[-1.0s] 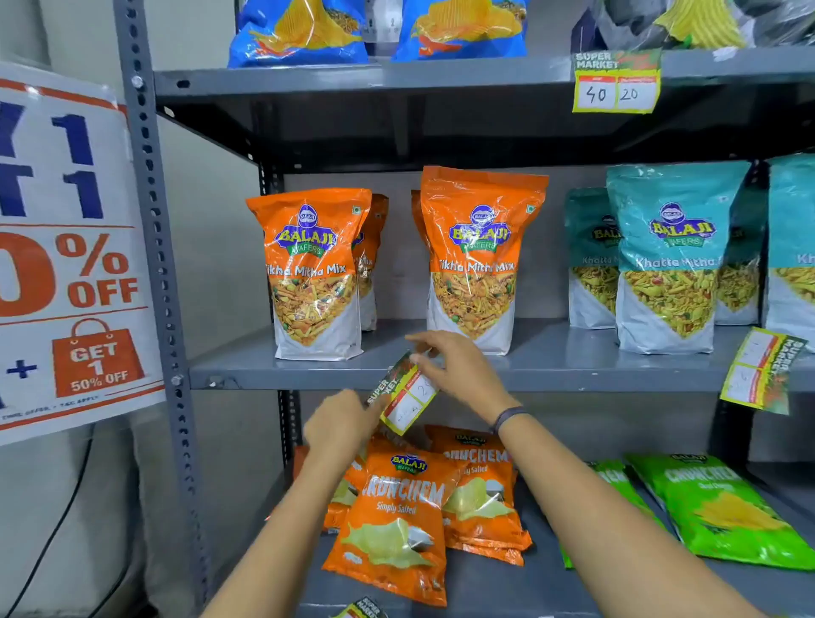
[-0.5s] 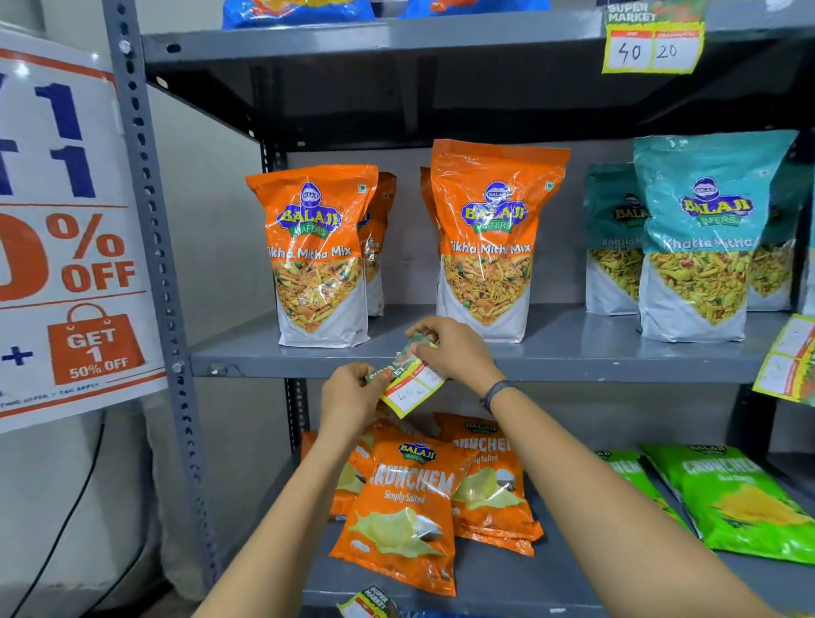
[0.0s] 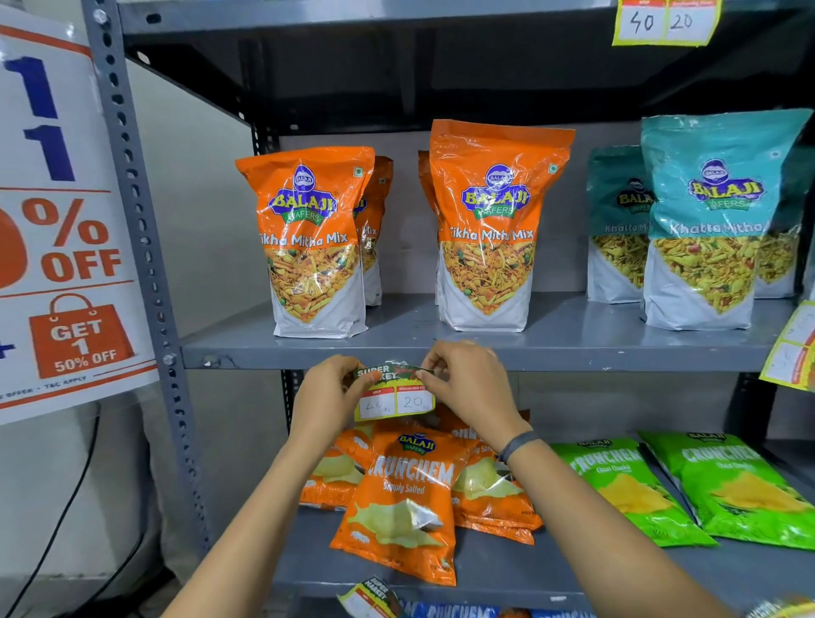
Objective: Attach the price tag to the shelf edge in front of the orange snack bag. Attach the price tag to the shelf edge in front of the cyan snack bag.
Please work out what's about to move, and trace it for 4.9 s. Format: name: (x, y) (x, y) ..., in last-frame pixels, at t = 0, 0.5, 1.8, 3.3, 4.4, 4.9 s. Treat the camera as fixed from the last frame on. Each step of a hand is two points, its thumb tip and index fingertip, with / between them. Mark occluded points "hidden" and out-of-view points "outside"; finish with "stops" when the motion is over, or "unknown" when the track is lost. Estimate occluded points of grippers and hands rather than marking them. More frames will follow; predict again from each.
yellow supermarket price tag: (393, 392) (398, 398) (380, 377) stops
yellow supermarket price tag: (793, 348) (793, 348) (793, 348) (787, 386) (755, 373) (755, 373)
left hand: (376, 369)/(366, 376) (379, 379)/(367, 383) (478, 358)/(468, 350) outside/(805, 335) outside/(775, 448) outside
right hand: (417, 369)/(424, 369) (425, 380)/(429, 380) (536, 341)/(539, 342) outside outside (795, 605)/(783, 593)

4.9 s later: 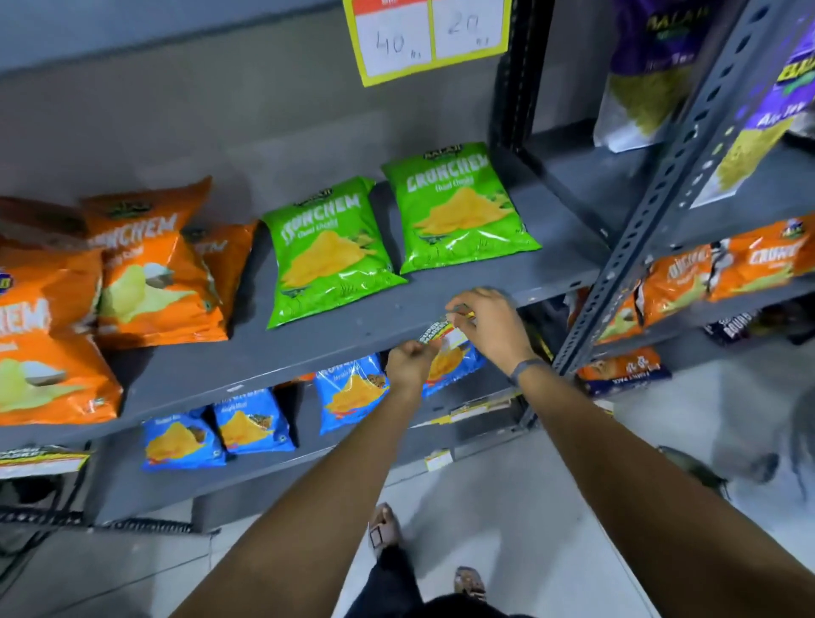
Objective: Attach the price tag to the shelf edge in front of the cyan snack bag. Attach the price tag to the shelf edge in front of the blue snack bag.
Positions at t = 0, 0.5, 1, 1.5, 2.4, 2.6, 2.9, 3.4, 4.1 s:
yellow supermarket price tag: (446, 334) (449, 351) (443, 344) (454, 339) stops
yellow supermarket price tag: (41, 461) (41, 461) (41, 461) (41, 461) (41, 461) (35, 464) (44, 464) (49, 486) (44, 464)
left hand: (435, 348)/(434, 359) (425, 338)/(421, 343) (408, 347)/(407, 353) (433, 320)/(416, 336) outside (8, 462)/(11, 446) (19, 449)/(16, 459) (26, 467)/(25, 470) (29, 446)/outside
right hand: (452, 319)/(450, 310) (449, 331)/(458, 329) (455, 329)/(466, 329) (454, 321)/(466, 320) (111, 464)/(110, 481) (66, 465)/(88, 462) (58, 453)/(91, 448) (51, 460)/(70, 461) (52, 437)/(75, 440)

